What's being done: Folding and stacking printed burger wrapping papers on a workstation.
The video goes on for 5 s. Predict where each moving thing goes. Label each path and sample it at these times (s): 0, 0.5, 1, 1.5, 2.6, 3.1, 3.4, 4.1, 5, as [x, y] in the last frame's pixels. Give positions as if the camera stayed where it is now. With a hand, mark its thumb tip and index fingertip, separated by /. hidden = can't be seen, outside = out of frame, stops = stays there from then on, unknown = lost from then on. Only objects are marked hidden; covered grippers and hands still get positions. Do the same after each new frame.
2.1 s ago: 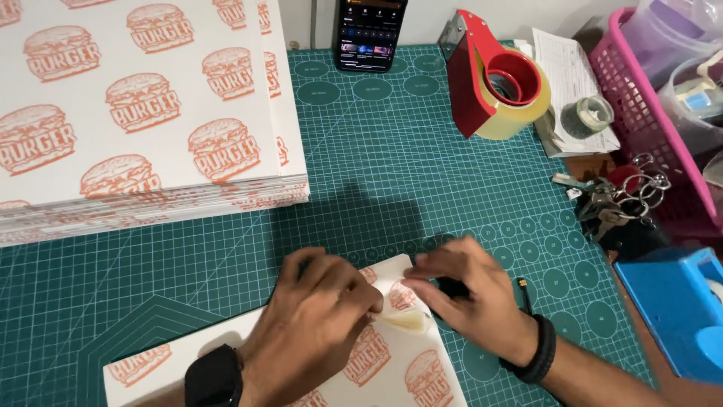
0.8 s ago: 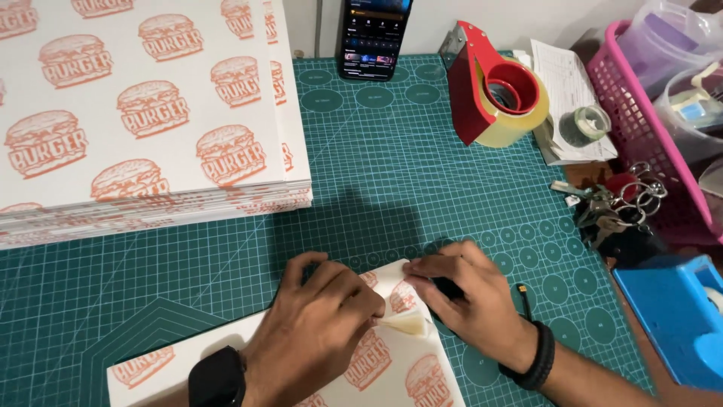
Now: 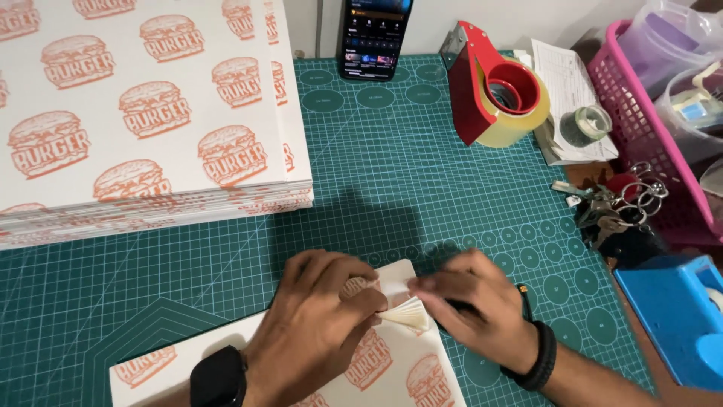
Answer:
batch of burger-print wrapping papers: [299, 360] [301, 360] [301, 362] [302, 361] [305, 359] [305, 361] [302, 361] [300, 373] [309, 404]
left hand: [369, 314]/[383, 304] [372, 315]/[380, 310] [373, 312]/[372, 307] [371, 313]/[375, 295] [372, 311]/[375, 311] [368, 314]/[388, 312] [376, 312]/[390, 298] [371, 319]/[389, 327] [33, 387]/outside
right hand: [419, 293]/[425, 281] [413, 289]/[412, 270] [410, 286]/[412, 264] [411, 286]/[412, 266] [435, 280]/[436, 277] [417, 302]/[424, 291] [411, 348]/[435, 308] [418, 355]/[398, 315] [435, 337]/[410, 330]

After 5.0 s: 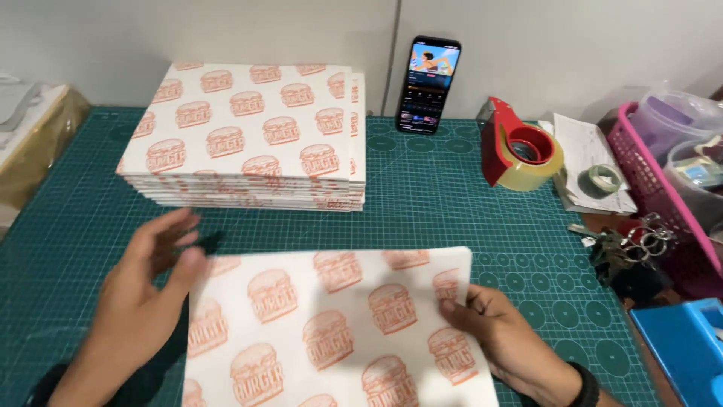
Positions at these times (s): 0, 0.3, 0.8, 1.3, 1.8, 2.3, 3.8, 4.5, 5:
batch of burger-print wrapping papers: [337, 333] [332, 333] [248, 340] [109, 294] [89, 293] [85, 295] [179, 245] stops
batch of burger-print wrapping papers: hidden hidden [335, 350] [335, 350] [335, 350] [335, 350] [326, 331] stops
left hand: [195, 254]/[186, 212] [194, 322]/[213, 324] [127, 330]/[151, 317] outside outside outside [394, 283]/[394, 277] [374, 295]/[387, 291] [374, 298]/[391, 290]
right hand: [439, 307]/[421, 304] [440, 301]/[420, 296] [458, 295]/[421, 269] [475, 258]/[446, 263] [484, 257]/[463, 261] [474, 264]/[468, 260] [431, 297]/[441, 281] [445, 282]/[451, 278] [440, 286]/[450, 273]

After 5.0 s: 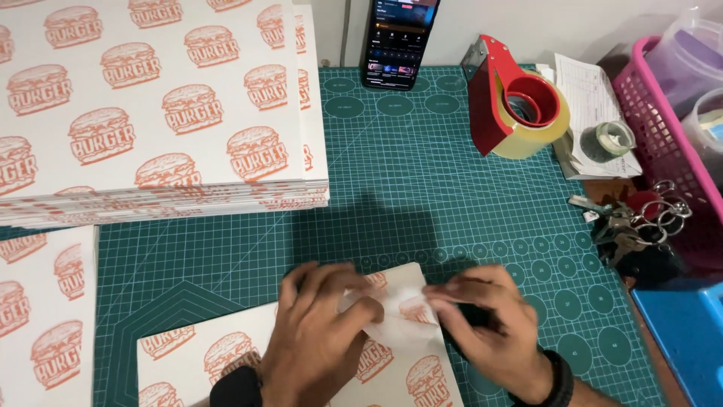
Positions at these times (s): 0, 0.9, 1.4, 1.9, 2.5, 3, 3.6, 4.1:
batch of burger-print wrapping papers: [298, 356] [297, 361] [298, 362] [307, 360] [323, 360] [322, 361] [322, 360] [320, 354]
left hand: [353, 324]/[373, 319] [355, 322]/[374, 318] [365, 315]/[374, 324] [377, 322]/[375, 321] [368, 318]/[374, 318] [368, 317]/[377, 317] [369, 317]/[374, 321] [373, 319]/[376, 325]
right hand: [434, 308]/[446, 293] [418, 300]/[428, 283] [421, 305]/[430, 285] [422, 307]/[425, 291] [436, 287]/[435, 267] [427, 290]/[430, 269] [430, 296]/[435, 280] [427, 302]/[430, 285]

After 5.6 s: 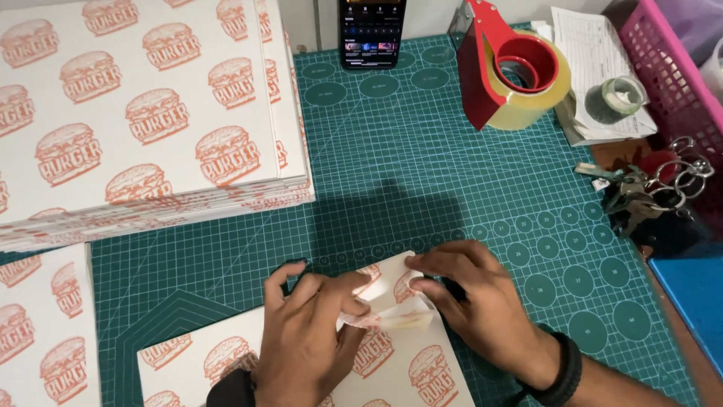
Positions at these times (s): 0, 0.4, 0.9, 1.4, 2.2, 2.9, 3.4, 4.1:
left hand: [354, 311]/[365, 284] [348, 314]/[364, 322] [353, 310]/[367, 317] [355, 305]/[367, 319] [349, 314]/[359, 306] [358, 309]/[371, 319] stops
right hand: [418, 288]/[414, 258] [425, 300]/[428, 279] [423, 286]/[418, 269] [416, 285]/[415, 267] [419, 281]/[416, 258] [418, 287]/[415, 269] [417, 293]/[416, 277] [426, 277]/[422, 263]

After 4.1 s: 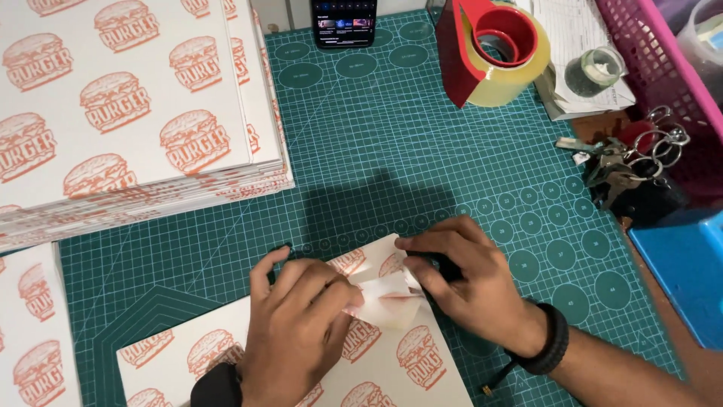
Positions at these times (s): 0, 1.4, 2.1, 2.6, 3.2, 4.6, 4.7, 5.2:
batch of burger-print wrapping papers: [298, 345] [296, 340] [288, 342] stops
left hand: [334, 296]/[353, 307] [342, 298]/[360, 305] [340, 296]/[352, 309] [339, 297]/[357, 298] [342, 300]/[357, 297] [336, 308]/[353, 292] [335, 300]/[354, 309] [340, 304]/[353, 303]
right hand: [411, 259]/[406, 245] [406, 266]/[404, 234] [403, 267]/[406, 240] [418, 271]/[420, 258] [416, 273]/[421, 257] [404, 265]/[398, 238] stops

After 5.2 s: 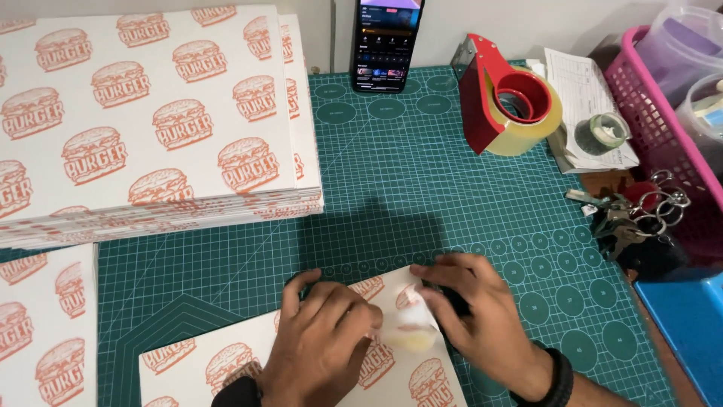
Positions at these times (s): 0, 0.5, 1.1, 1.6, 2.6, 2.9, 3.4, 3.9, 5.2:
right hand: [425, 293]/[418, 269] [420, 299]/[417, 282] [414, 298]/[414, 275] [414, 298]/[418, 275] [437, 299]/[443, 284] [414, 302]/[418, 281] [429, 292]/[427, 274] [418, 300]/[423, 281] [418, 298]/[426, 280]

